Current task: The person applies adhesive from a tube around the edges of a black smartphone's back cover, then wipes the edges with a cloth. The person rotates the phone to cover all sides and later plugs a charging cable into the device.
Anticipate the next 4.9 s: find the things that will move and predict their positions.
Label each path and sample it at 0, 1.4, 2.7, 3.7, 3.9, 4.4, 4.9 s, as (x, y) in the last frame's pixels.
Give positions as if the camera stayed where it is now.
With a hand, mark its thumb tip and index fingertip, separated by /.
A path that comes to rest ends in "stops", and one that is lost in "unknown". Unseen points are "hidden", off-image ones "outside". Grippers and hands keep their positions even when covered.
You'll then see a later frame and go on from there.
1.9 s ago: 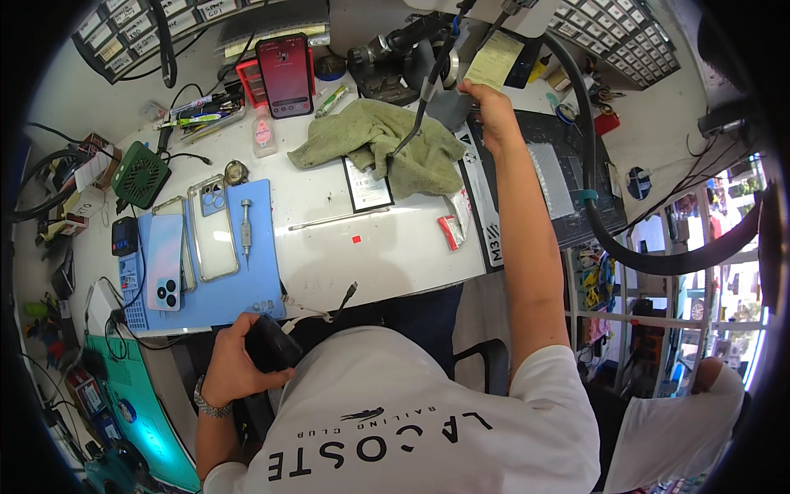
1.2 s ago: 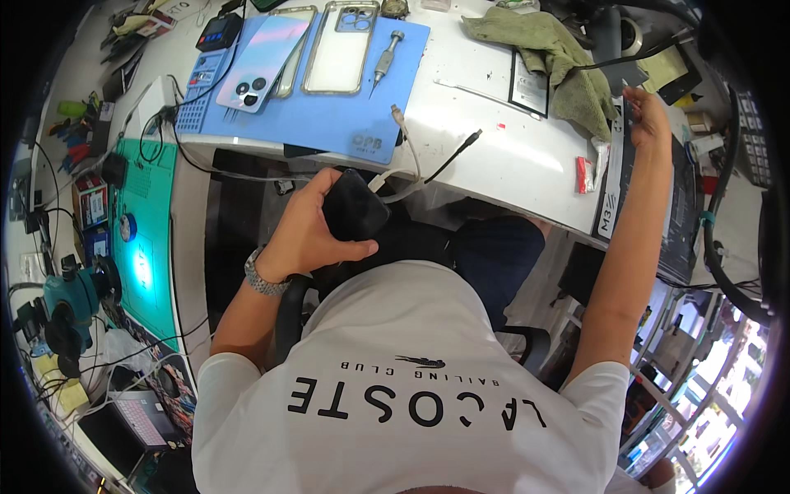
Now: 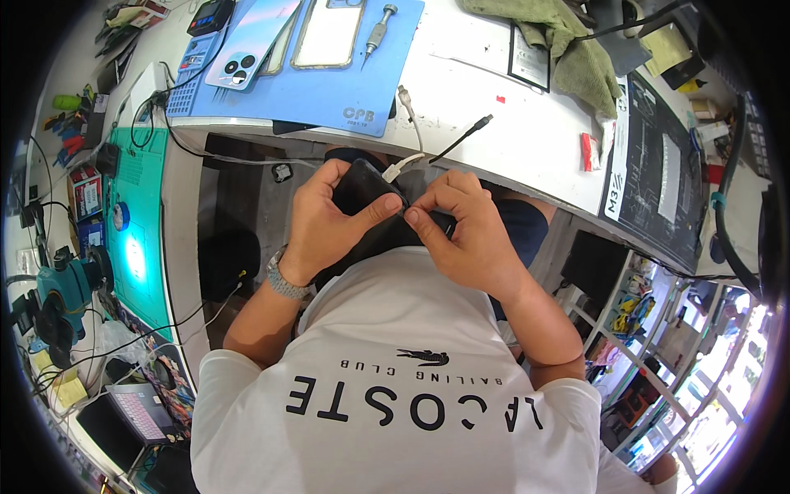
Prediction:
black smartphone: (368, 194) (364, 202) (361, 185) (343, 176) (356, 190) (363, 187) (372, 198)
multi-head charging cable: (422, 164) (396, 156) (384, 160) (387, 152) (407, 140) (413, 138) (419, 143)
small clear tape strip: hidden hidden hidden (631, 51) (624, 81) (411, 198) (399, 207)
left hand: (394, 203)/(374, 180) (356, 213)/(354, 182) (350, 178)/(357, 169) (333, 168)/(343, 169) (346, 160)/(361, 158) (365, 181)/(371, 150) (391, 210)/(387, 161)
right hand: (414, 222)/(419, 217) (385, 219)/(393, 205) (673, 93)/(669, 87) (628, 56)/(625, 55) (634, 68)/(632, 67) (427, 207)/(430, 204) (403, 209)/(411, 204)

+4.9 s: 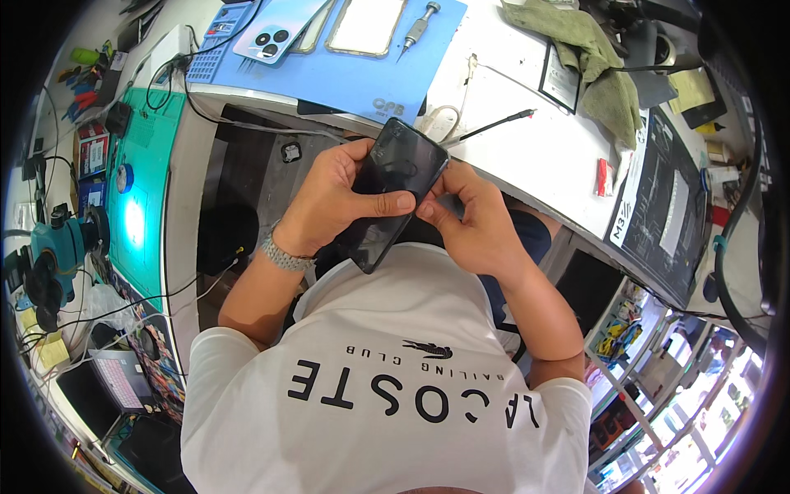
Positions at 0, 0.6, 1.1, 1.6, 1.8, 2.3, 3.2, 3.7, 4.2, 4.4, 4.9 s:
black smartphone: (391, 193) (389, 185) (381, 186) (392, 185) (390, 178) (392, 177) (401, 178) (400, 179) (387, 176) (393, 177) (397, 180)
multi-head charging cable: (446, 144) (438, 134) (432, 134) (442, 131) (442, 125) (445, 123) (455, 126) (449, 131) (428, 147) (433, 147) (444, 120)
small clear tape strip: (416, 205) (418, 186) hidden hidden hidden hidden hidden hidden hidden hidden hidden
small clear tape strip: hidden hidden hidden (666, 80) (666, 80) (647, 101) (402, 232) (396, 238) (381, 215) (376, 229) (397, 240)
left hand: (410, 208)/(410, 158) (398, 176)/(394, 147) (385, 208)/(386, 166) (389, 233)/(396, 164) (392, 226)/(390, 160) (387, 210)/(393, 152) (375, 223)/(404, 148) (372, 222)/(402, 152) (331, 192)/(393, 155) (345, 207)/(398, 147) (402, 242)/(403, 153)
right hand: (419, 208)/(428, 204) (410, 188)/(413, 194) (583, 143)/(581, 143) (669, 78)/(665, 74) (674, 85)/(671, 81) (656, 92)/(653, 91) (424, 242)/(426, 242) (410, 241)/(414, 246) (406, 229)/(406, 234) (400, 240)/(404, 244) (401, 240)/(416, 229)

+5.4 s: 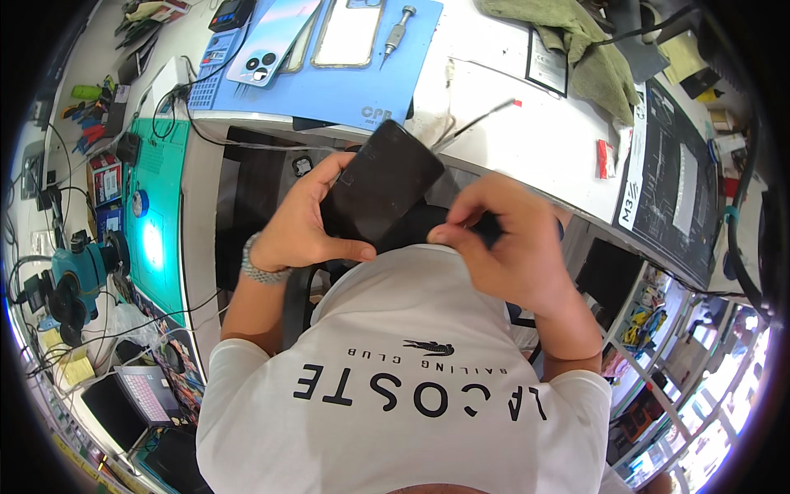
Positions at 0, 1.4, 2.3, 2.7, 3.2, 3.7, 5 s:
black smartphone: (381, 183) (325, 129) (319, 130) (302, 134) (299, 135) (299, 141) (287, 162)
multi-head charging cable: (438, 146) (364, 232) (364, 235) (363, 241) (358, 240) (349, 244) (338, 244)
left hand: (377, 252)/(378, 161) (271, 113)/(356, 87) (261, 121)/(337, 83) (250, 129)/(311, 90) (246, 125)/(317, 90) (262, 127)/(308, 94) (257, 152)/(281, 126)
right hand: (439, 244)/(454, 215) (403, 181)/(406, 156) (405, 176)/(410, 147) (380, 199)/(378, 158) (390, 189)/(390, 157) (388, 187)/(385, 158) (335, 187)/(319, 163)

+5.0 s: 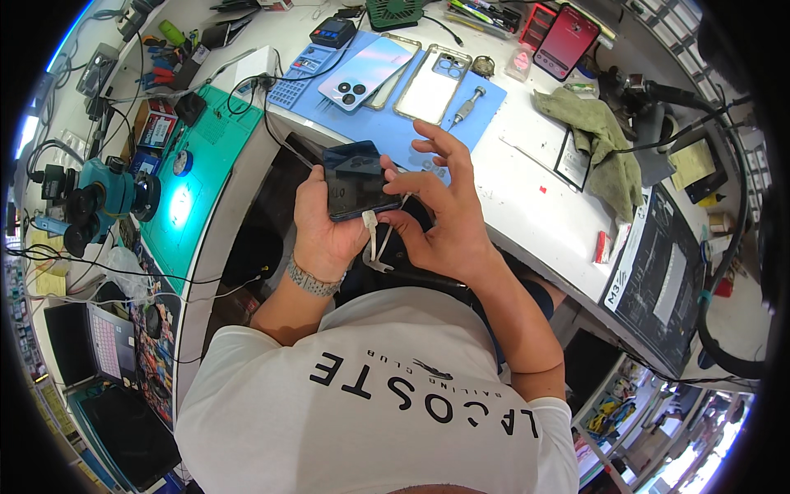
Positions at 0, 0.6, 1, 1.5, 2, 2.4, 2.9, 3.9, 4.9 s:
black smartphone: (359, 180) (360, 182) (362, 180) (357, 172) (226, 171) (211, 146) (211, 147) (212, 139) (212, 139)
multi-head charging cable: (375, 263) (373, 263) (373, 266) (376, 265) (287, 235) (242, 217) (232, 211) (231, 203) (231, 203)
iridescent blue smartphone: (365, 73) (365, 73) (365, 73) (365, 73) (365, 73) (365, 73) (365, 73) (383, 62) (451, 113)
thin metal pry tool: (541, 164) (541, 164) (541, 164) (541, 164) (541, 164) (541, 164) (541, 164) (534, 150) (572, 133)
left hand: (330, 163)/(362, 150) (336, 164)/(367, 153) (334, 162)/(370, 149) (320, 154)/(369, 139) (219, 163)/(221, 158) (207, 139)/(201, 141) (201, 143)/(184, 142) (385, 82)/(371, 36) (475, 141)/(442, 64)
right hand: (393, 214)/(394, 190) (394, 209)/(390, 196) (390, 210)/(393, 197) (385, 215)/(378, 190) (404, 203)/(403, 174) (409, 202)/(400, 179) (421, 198)/(415, 175) (536, 160)/(534, 151) (551, 127)/(582, 138)

